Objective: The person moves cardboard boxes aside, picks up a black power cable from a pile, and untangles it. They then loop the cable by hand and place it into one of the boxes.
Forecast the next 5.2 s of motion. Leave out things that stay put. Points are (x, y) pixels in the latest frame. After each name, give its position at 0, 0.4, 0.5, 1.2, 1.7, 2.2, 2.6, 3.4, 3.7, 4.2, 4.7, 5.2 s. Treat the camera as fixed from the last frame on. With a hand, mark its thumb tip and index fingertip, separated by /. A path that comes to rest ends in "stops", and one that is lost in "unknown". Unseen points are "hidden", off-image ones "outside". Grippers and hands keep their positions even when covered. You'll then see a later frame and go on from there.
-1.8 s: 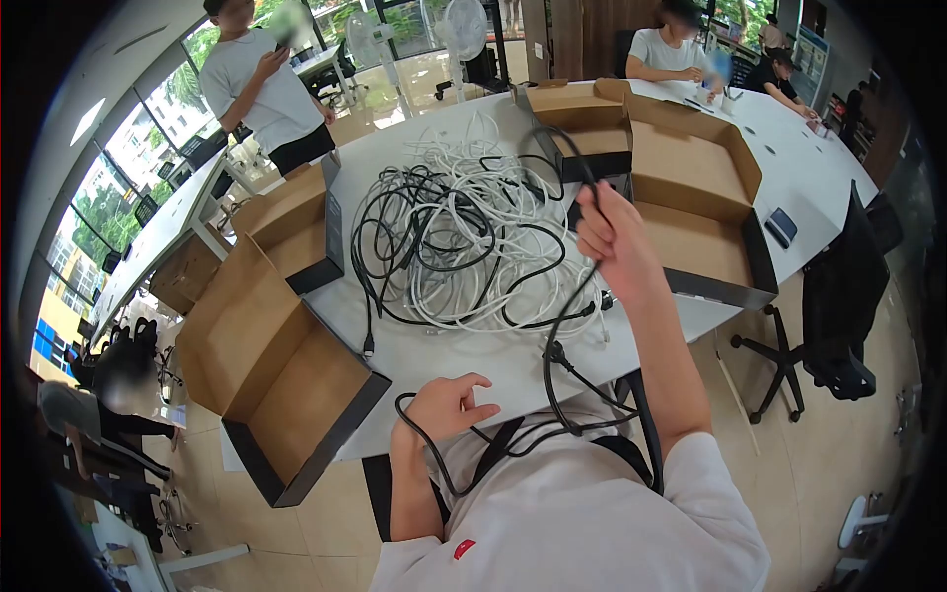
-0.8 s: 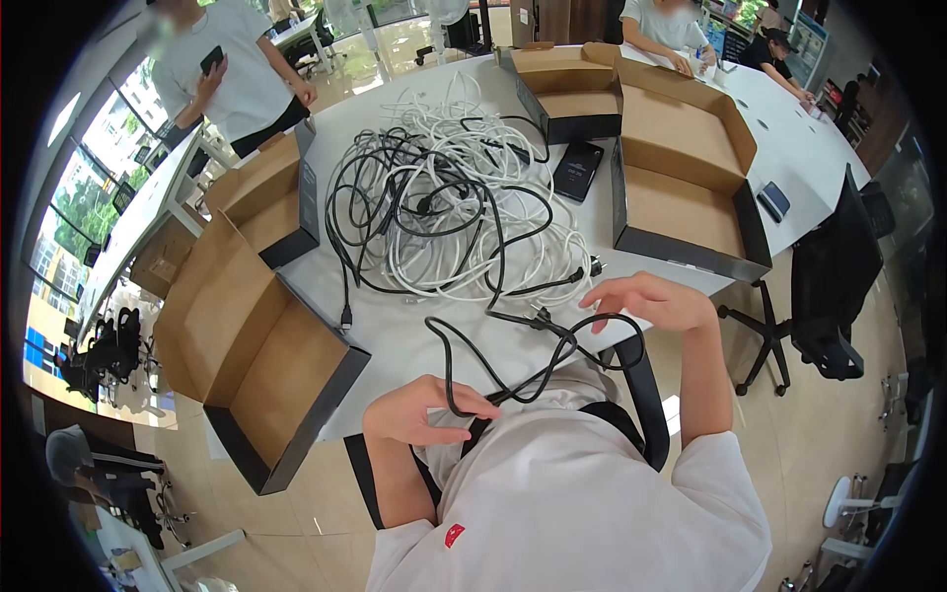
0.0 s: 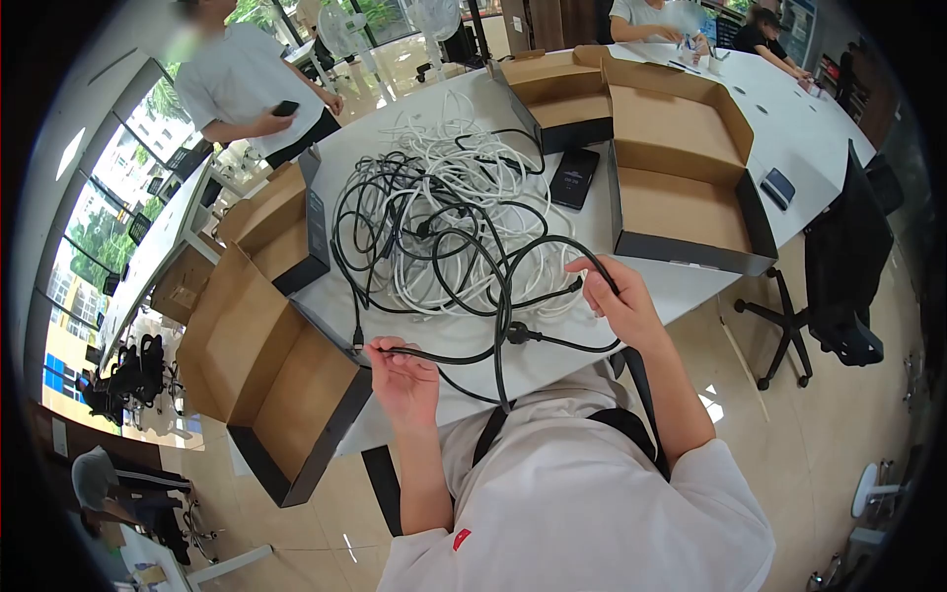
black power cable: (506, 318) (491, 342) (489, 342) (465, 366) (429, 342) (414, 349) (396, 320) (488, 296) (488, 289) (495, 291) (470, 324) (490, 311)
left hand: (368, 348)/(376, 345) (429, 344)/(461, 345) (438, 341)/(467, 343) (357, 369)/(373, 353) (272, 325)/(288, 305) (275, 288)/(276, 270) (289, 264)/(303, 248) (405, 304)/(452, 283) (418, 313)/(446, 287) (495, 377)/(518, 357) (451, 349)/(461, 301) (509, 349)/(500, 321)
right hand: (590, 275)/(570, 272) (536, 307)/(520, 318) (525, 324)/(513, 332) (531, 312)/(514, 310) (533, 307)/(534, 310) (531, 331)/(541, 272) (512, 373)/(493, 309) (557, 275)/(541, 288) (559, 269)/(545, 275) (539, 296)/(517, 280) (506, 342)/(483, 324) (519, 334)/(500, 315)

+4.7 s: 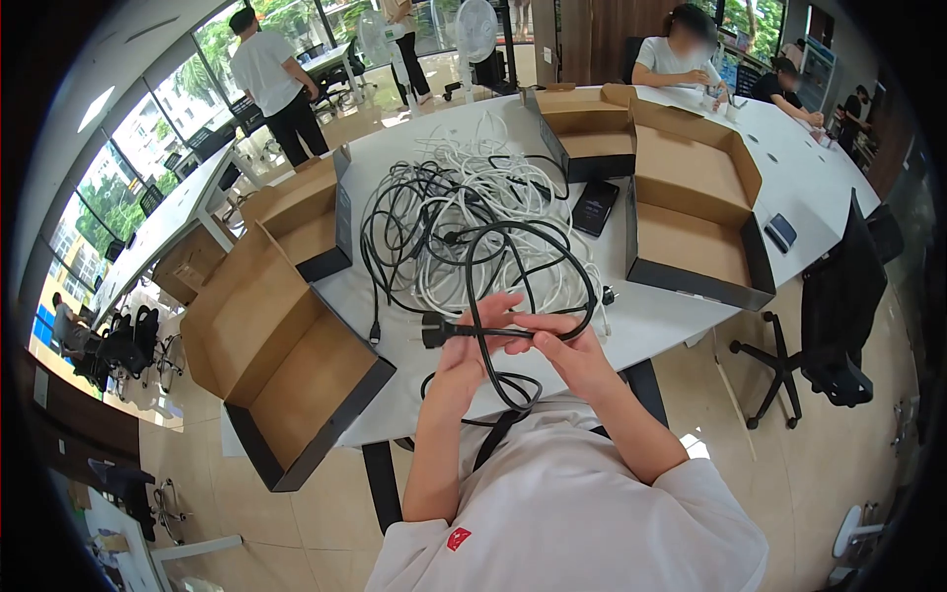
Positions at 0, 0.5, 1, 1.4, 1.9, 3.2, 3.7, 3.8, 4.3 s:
black power cable: (506, 318) (525, 309) (516, 320) (488, 337) (477, 334) (526, 319) (515, 332) (520, 337) (529, 339)
left hand: (489, 337)/(499, 297) (540, 343)/(531, 320) (508, 353)/(505, 327) (456, 337)/(476, 350) (406, 297)/(423, 331) (502, 309)/(488, 313) (500, 313)/(508, 310) (511, 317)/(516, 314) (514, 319)/(516, 310)
right hand: (537, 338)/(517, 320) (549, 332)/(533, 313) (531, 351)/(508, 334) (545, 326)/(525, 301) (526, 350)/(518, 327) (577, 305)/(560, 293) (550, 328)/(542, 306) (569, 328)/(568, 286) (778, 509)/(867, 444)

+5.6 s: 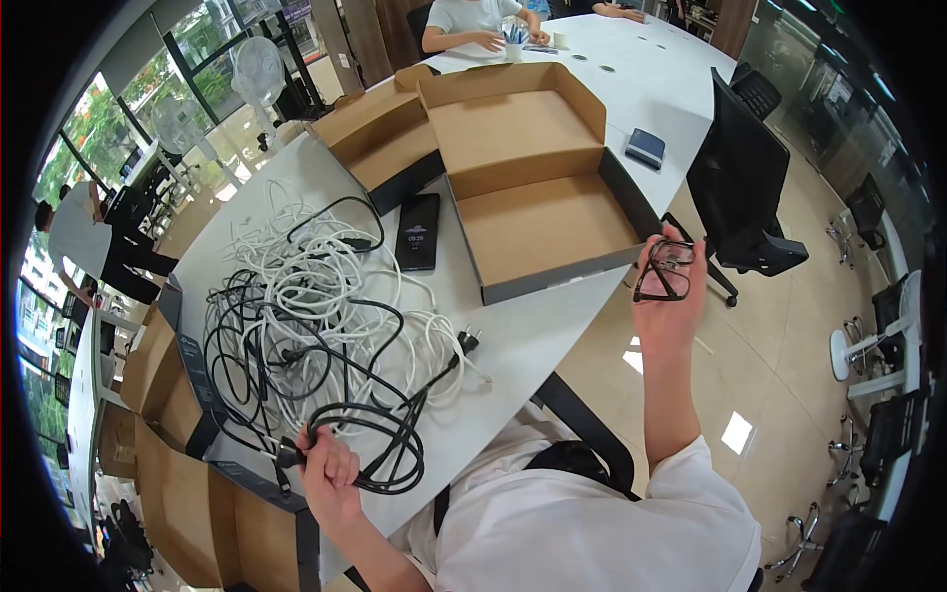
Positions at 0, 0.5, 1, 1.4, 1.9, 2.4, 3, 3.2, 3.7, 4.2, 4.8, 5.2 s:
black power cable: (370, 444) (345, 428) (316, 381) (293, 303) (206, 247) (195, 249) (222, 232) (232, 234) (230, 240) (231, 233) (243, 220) (251, 241)
black-framed eyeglasses: (664, 271) (649, 159) hidden hidden hidden hidden hidden hidden hidden hidden hidden hidden
left hand: (317, 438)/(320, 431) (292, 412)/(298, 407) (265, 374)/(268, 378) (249, 295)/(257, 285) (171, 265)/(175, 251) (164, 269)/(167, 258) (200, 240)/(212, 235) (195, 238)/(210, 233) (192, 243)/(206, 231) (216, 224)/(230, 216) (218, 231)/(237, 217) (224, 249)/(241, 224)
right hand: (705, 247)/(673, 228) (659, 132)/(670, 121) (618, 150)/(619, 145) (490, 92)/(487, 92) (263, 304)/(253, 274) (287, 159)/(280, 158) (273, 193)/(288, 237) (267, 199)/(290, 246) (279, 173)/(269, 190) (252, 231)/(242, 214) (247, 262)/(229, 237) (261, 192)/(259, 183)

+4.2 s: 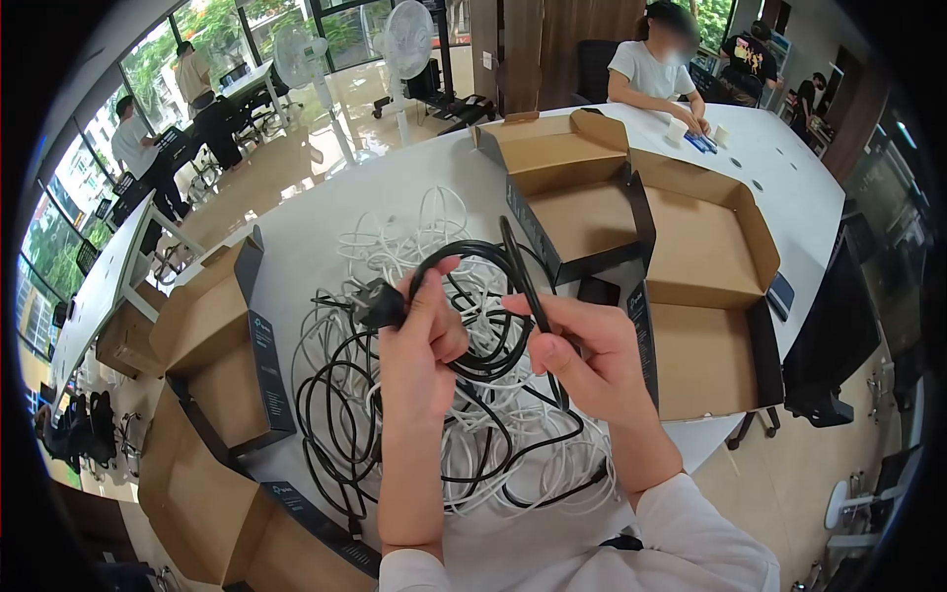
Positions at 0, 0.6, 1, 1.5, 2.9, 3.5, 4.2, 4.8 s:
black power cable: (468, 311) (489, 297) (529, 361) (531, 352) (536, 359) (528, 361) (523, 368) (380, 307)
left hand: (429, 274)/(449, 265) (439, 294)/(459, 271) (476, 355)/(506, 319) (478, 323)/(508, 302) (476, 312)/(521, 328) (456, 313)/(542, 326) (482, 325)/(517, 361) (237, 341)/(298, 371)
right hand: (532, 346)/(512, 303) (489, 368)/(473, 326) (588, 311)/(532, 254) (571, 299)/(537, 277) (554, 331)/(544, 341) (584, 275)/(563, 337) (553, 317)/(550, 358) (520, 441)/(502, 424)

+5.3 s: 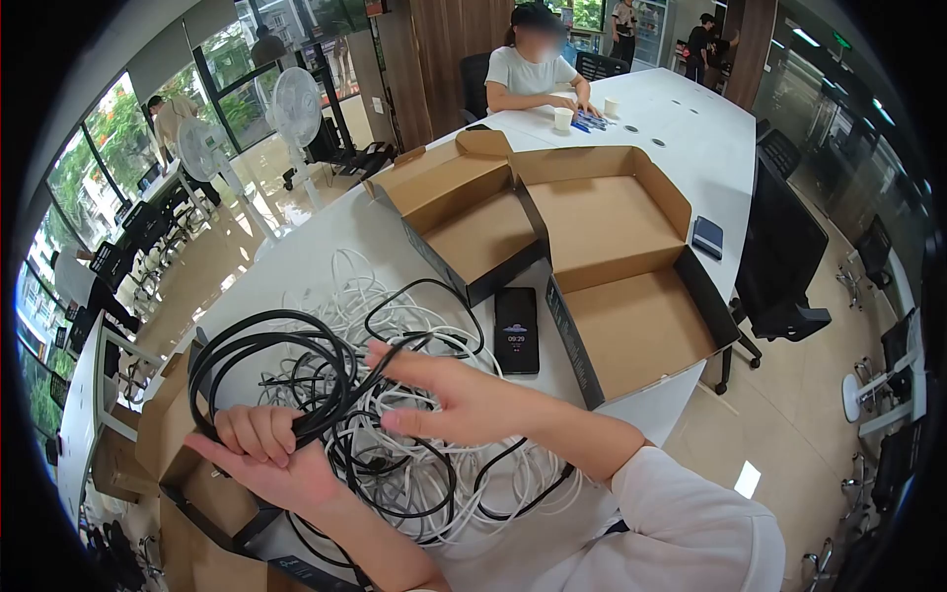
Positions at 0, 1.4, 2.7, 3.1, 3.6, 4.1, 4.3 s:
black power cable: (277, 382) (390, 377) (333, 369) (251, 383) (254, 402) (319, 402) (330, 388)
left hand: (189, 432)/(240, 453) (369, 360)/(348, 368) (279, 371)/(291, 388) (200, 421)/(216, 438) (193, 451)/(213, 465) (231, 427)/(252, 444) (249, 400)/(264, 418)
right hand: (391, 420)/(372, 371) (399, 375)/(406, 377) (411, 344)/(408, 297) (394, 462)/(364, 404) (387, 414)/(402, 402) (407, 356)/(388, 323) (434, 328)/(409, 273)

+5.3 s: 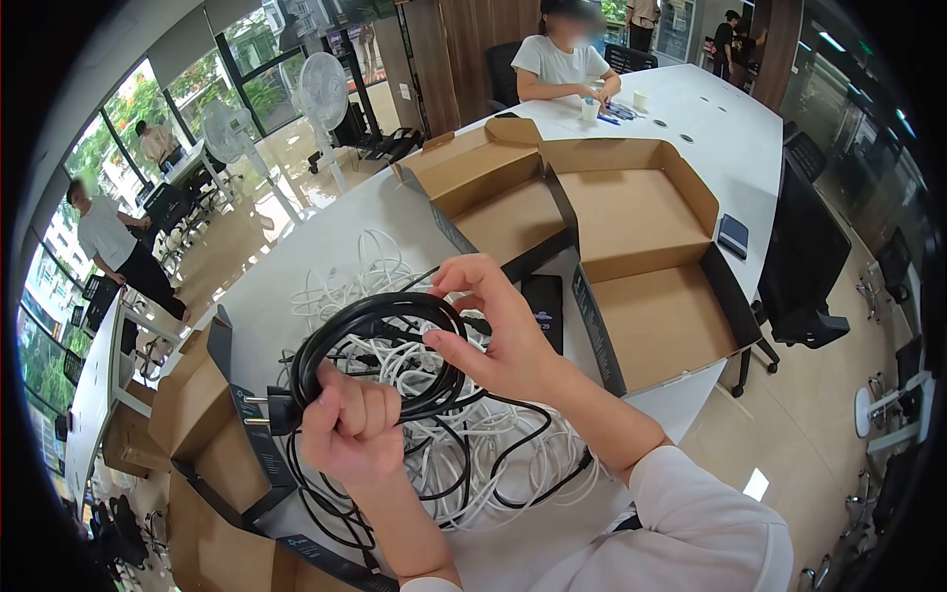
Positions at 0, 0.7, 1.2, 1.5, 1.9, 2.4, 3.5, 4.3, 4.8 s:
black power cable: (379, 357) (399, 368) (392, 351) (398, 357) (415, 359) (413, 353) (431, 348) (405, 381) (410, 349)
left hand: (324, 393)/(339, 391) (344, 386)/(357, 393) (320, 369)/(332, 383) (310, 365)/(323, 383) (347, 333)/(355, 349) (365, 346)/(372, 346) (400, 356)/(404, 340) (322, 387)/(339, 371) (345, 362)/(373, 329)
right hand: (435, 335)/(442, 291) (457, 325)/(428, 306) (476, 260)/(464, 258) (548, 243)/(545, 229) (564, 361)/(544, 354) (452, 356)/(423, 291) (444, 318)/(433, 303) (457, 368)/(396, 382) (455, 329)/(429, 291)

